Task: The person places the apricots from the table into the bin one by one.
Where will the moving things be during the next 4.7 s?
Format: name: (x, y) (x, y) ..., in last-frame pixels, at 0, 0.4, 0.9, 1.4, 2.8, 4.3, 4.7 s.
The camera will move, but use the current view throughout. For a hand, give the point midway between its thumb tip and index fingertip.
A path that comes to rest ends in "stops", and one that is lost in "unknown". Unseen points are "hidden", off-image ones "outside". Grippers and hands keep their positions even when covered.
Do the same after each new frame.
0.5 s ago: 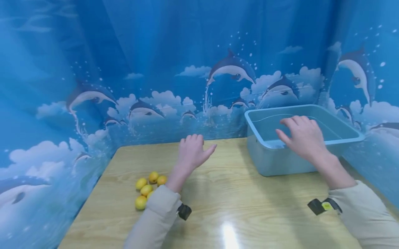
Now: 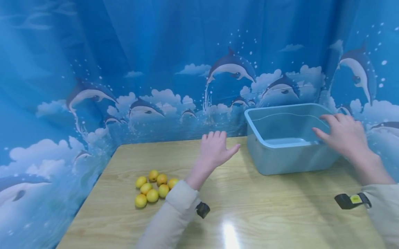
light blue plastic bin: (299, 138) (299, 138) (299, 138) (299, 138) (295, 140) (262, 142) (254, 144)
left hand: (232, 143) (249, 145) (260, 148) (264, 147) (252, 148) (219, 152) (211, 155)
right hand: (318, 124) (343, 126) (350, 128) (355, 130) (355, 136) (314, 140) (306, 143)

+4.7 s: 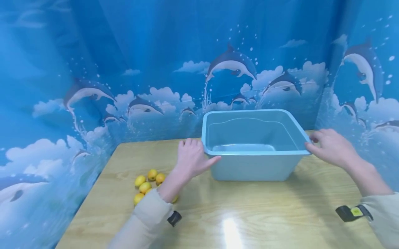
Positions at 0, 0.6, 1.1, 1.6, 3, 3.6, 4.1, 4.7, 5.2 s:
light blue plastic bin: (253, 145) (241, 149) (234, 152) (230, 156) (226, 159) stops
left hand: (209, 155) (194, 165) (186, 171) (180, 175) (157, 170) (148, 174) (140, 180) (138, 187) (141, 198)
right hand: (308, 143) (295, 147) (289, 150) (285, 155) (276, 159) (269, 173) (263, 176) stops

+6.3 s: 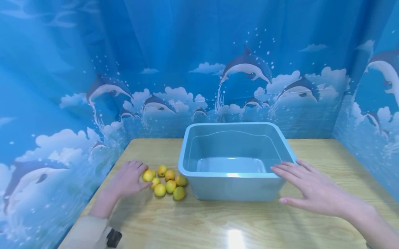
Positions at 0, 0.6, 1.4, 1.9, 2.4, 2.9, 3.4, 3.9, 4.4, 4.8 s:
yellow apricot: (148, 176) (160, 157) (178, 132) (190, 126) (197, 126) (209, 166) stops
left hand: (149, 177) (160, 160) (178, 137) (189, 131) (197, 129) (187, 130) (167, 139) (154, 152) (150, 169) (148, 175)

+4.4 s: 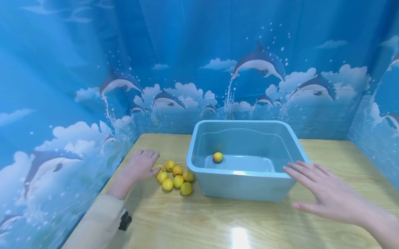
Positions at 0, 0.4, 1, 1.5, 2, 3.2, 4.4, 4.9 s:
yellow apricot: (159, 169) (159, 169) (159, 169) (158, 170) (157, 170) (166, 147) (186, 129) (198, 126)
left hand: (158, 164) (156, 169) (156, 172) (157, 171) (156, 172) (165, 148) (184, 131) (197, 128)

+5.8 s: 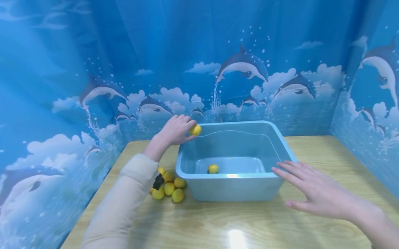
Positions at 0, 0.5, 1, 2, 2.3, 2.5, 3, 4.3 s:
yellow apricot: (196, 130) (201, 165) stops
yellow apricot: (152, 186) (152, 186) (152, 186) (152, 186) (152, 186) (152, 186) (152, 186) (148, 176)
left hand: (196, 132) (197, 129) (189, 131) (160, 150) (154, 162) (150, 169) (149, 181) (148, 177)

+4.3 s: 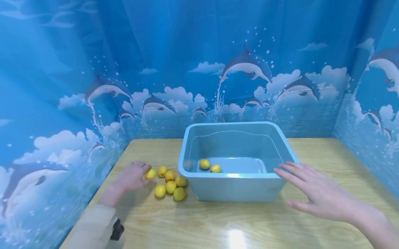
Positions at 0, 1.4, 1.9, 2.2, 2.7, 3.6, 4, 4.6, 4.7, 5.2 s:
yellow apricot: (151, 174) (166, 138) (174, 131) (179, 125) (191, 122) (208, 131) (246, 175) stops
left hand: (150, 175) (166, 138) (174, 131) (179, 126) (190, 123) (204, 124) (200, 123) (194, 130) (191, 133) (178, 146)

